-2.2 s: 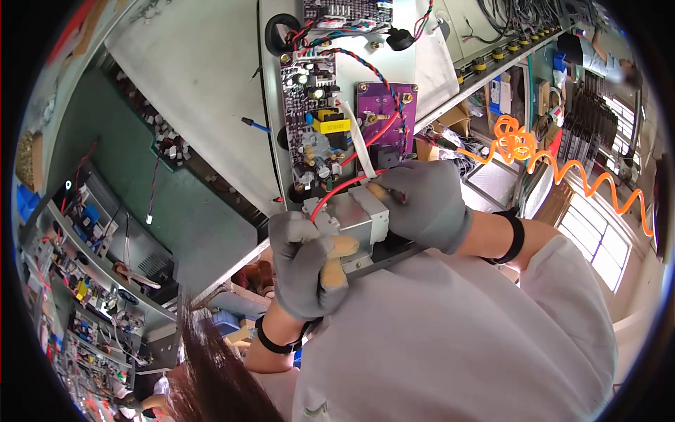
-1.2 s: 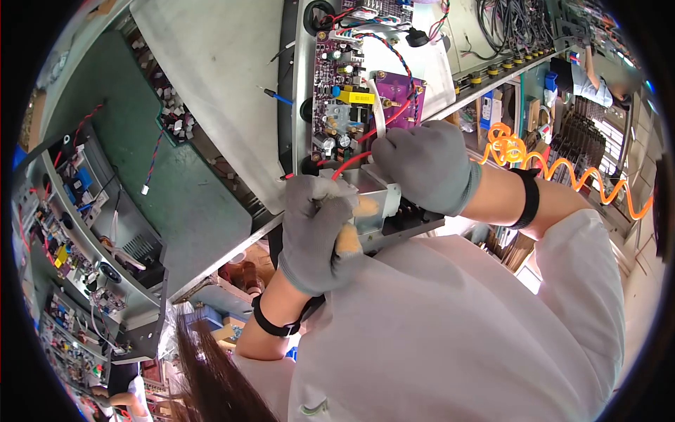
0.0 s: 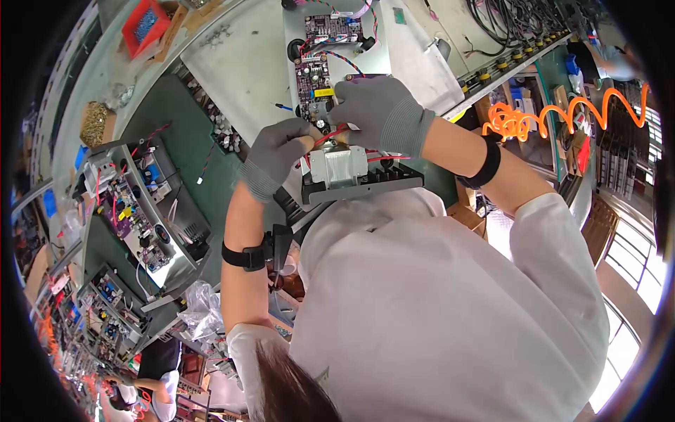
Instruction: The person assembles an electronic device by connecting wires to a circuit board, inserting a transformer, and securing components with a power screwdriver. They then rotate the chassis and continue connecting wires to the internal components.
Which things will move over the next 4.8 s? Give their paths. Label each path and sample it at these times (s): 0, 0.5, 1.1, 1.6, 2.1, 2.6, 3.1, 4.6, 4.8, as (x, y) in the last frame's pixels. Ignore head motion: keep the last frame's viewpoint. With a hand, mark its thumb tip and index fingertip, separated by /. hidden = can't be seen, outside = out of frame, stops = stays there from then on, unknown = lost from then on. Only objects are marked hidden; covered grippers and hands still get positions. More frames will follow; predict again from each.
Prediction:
metal chassis with circuit boards: (343, 90) (343, 90) (343, 90) (330, 105) (316, 109) (333, 109) (392, 82) (394, 60) (383, 62)
left hand: (307, 141)/(316, 138) (315, 129)/(328, 117) (331, 121)/(335, 109) (303, 147)/(294, 132) (309, 156)/(311, 135) (309, 157)/(302, 136) (363, 129)/(357, 118) (402, 114)/(400, 107) (404, 115)/(401, 106)
right hand: (347, 138)/(345, 124) (354, 130)/(352, 122) (363, 122)/(363, 116) (347, 119)/(356, 114) (343, 121)/(360, 115) (350, 116)/(358, 117) (422, 162)/(418, 147) (414, 173)/(410, 161) (416, 173)/(412, 161)

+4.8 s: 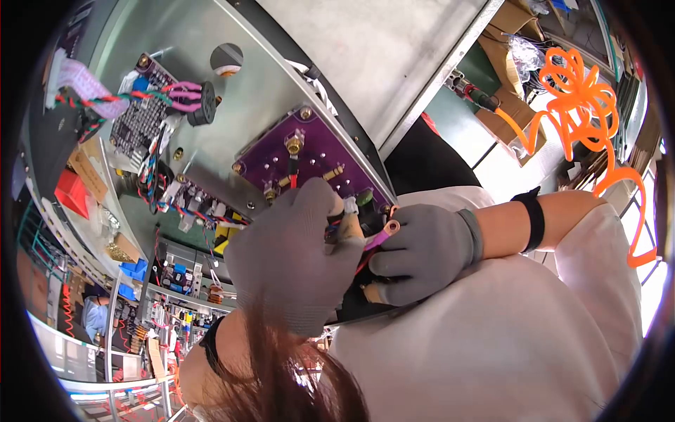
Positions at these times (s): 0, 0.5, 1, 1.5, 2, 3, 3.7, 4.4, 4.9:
metal chassis with circuit boards: (241, 164) (220, 184) (217, 214) (233, 133) (230, 163) (181, 241) (190, 149) (202, 128) (206, 121)
left hand: (345, 219)/(331, 215) (337, 227)/(325, 216) (288, 332)/(272, 310) (246, 239)/(255, 217) (200, 209)/(209, 184) (177, 261)/(170, 215) (206, 228)/(199, 211) (217, 140)/(210, 146) (192, 123)/(185, 117)
right hand: (390, 288)/(379, 285) (411, 299)/(386, 288) (275, 102)/(294, 72) (270, 44)/(298, 86) (405, 78)/(378, 79) (399, 177)/(385, 137) (324, 25)/outside (331, 3)/outside outside

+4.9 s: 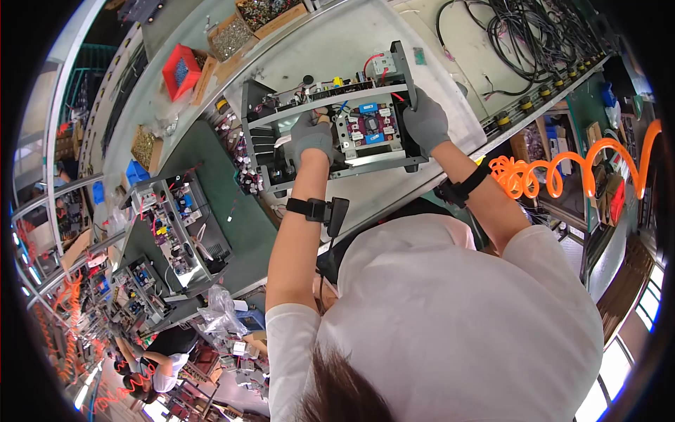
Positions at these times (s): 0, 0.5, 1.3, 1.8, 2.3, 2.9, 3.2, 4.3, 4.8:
metal chassis with circuit boards: (332, 119) (333, 119) (333, 121) (335, 124) (369, 110) (391, 96) (421, 70) (394, 80) (380, 89)
large off-white work tray: (364, 181) (364, 181) (364, 181) (364, 181) (364, 181) (345, 169) (366, 147) (351, 128) (351, 128)
left hand: (327, 115)/(322, 111) (326, 116)/(316, 111) (324, 117)/(307, 116) (339, 123)/(322, 115) (293, 222)/(284, 220) (311, 215)/(303, 210) (337, 206)/(335, 205) (305, 195)/(298, 187) (280, 217)/(274, 203)
right hand: (410, 108)/(411, 93) (409, 107)/(410, 90) (404, 108)/(409, 91) (406, 107)/(406, 90) (432, 82)/(434, 72) (449, 73)/(454, 67) (481, 59)/(488, 51) (467, 75)/(472, 65) (408, 233)/(406, 225)

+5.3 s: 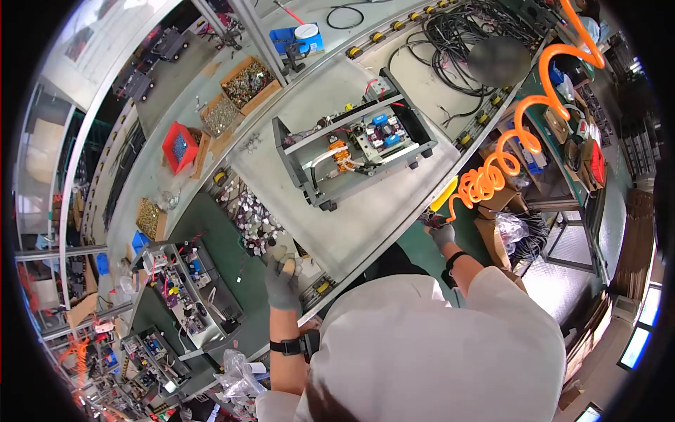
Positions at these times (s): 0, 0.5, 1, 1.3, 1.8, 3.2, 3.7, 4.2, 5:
red pneumatic screwdriver: (432, 219) (441, 218) (487, 173) (433, 173) (417, 160) (394, 86) (420, 84) (408, 81) (396, 91)
left hand: (289, 261)/(281, 248) (296, 247)/(303, 238) (336, 225)/(346, 226) (347, 211)/(359, 208) (338, 202)/(352, 208) (340, 157)/(344, 146) (356, 156)/(358, 146) (354, 146)/(351, 144) (353, 143)/(352, 148)
right hand: (423, 231)/(431, 221) (435, 227)/(443, 217) (492, 167)/(482, 146) (445, 151)/(436, 141) (416, 148)/(408, 137) (380, 83)/(379, 76) (414, 72)/(409, 69) (396, 75)/(395, 70) (379, 88)/(376, 80)

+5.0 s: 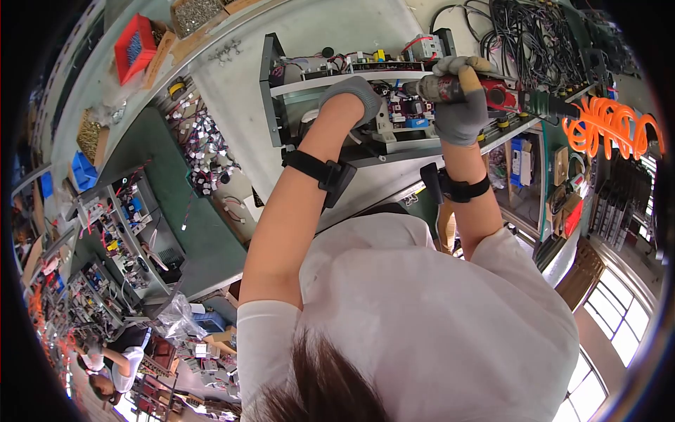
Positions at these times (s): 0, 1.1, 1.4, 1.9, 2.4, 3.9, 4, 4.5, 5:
red pneumatic screwdriver: (475, 93) (457, 84) (448, 79) (441, 71) (482, 170) (429, 265) (430, 261) (414, 268) (394, 286)
left hand: (367, 102)/(361, 104) (362, 100)/(356, 101) (361, 94)/(356, 95) (360, 97)/(357, 94) (244, 212)/(237, 212) (242, 215)/(223, 220) (242, 215)/(236, 218) (255, 224)/(245, 214) (237, 222)/(233, 217)
right hand: (455, 73)/(457, 60) (424, 66)/(437, 54) (404, 67)/(422, 52) (407, 61)/(418, 47) (483, 157)/(485, 138) (421, 254)/(427, 242) (421, 251)/(428, 239) (399, 258)/(408, 247) (380, 277)/(390, 265)

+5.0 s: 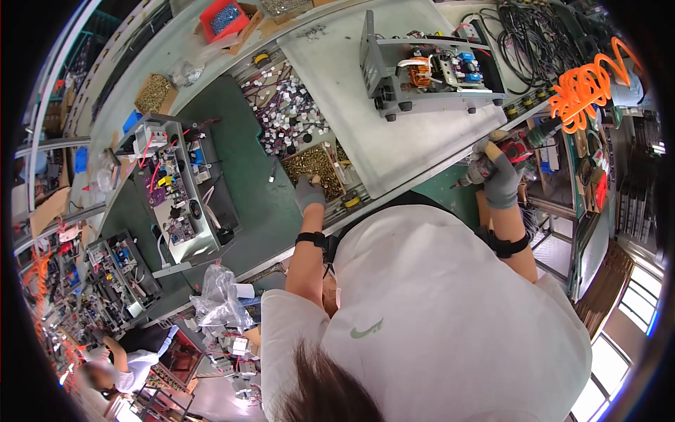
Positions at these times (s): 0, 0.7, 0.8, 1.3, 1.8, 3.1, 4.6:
red pneumatic screwdriver: (501, 156) (527, 137) (539, 126) (555, 92) (555, 84) (547, 67) (501, 68)
left hand: (314, 181)/(309, 177) (343, 144)/(355, 143) (389, 132)/(396, 132) (463, 104)/(463, 112) (466, 90)/(467, 101) (433, 75)/(426, 75) (439, 82)/(434, 82)
right hand: (490, 148)/(494, 137) (529, 126)/(524, 112) (550, 114)/(543, 99) (568, 89)/(559, 74) (561, 82)/(555, 69) (552, 60)/(547, 56) (477, 61)/(482, 53)

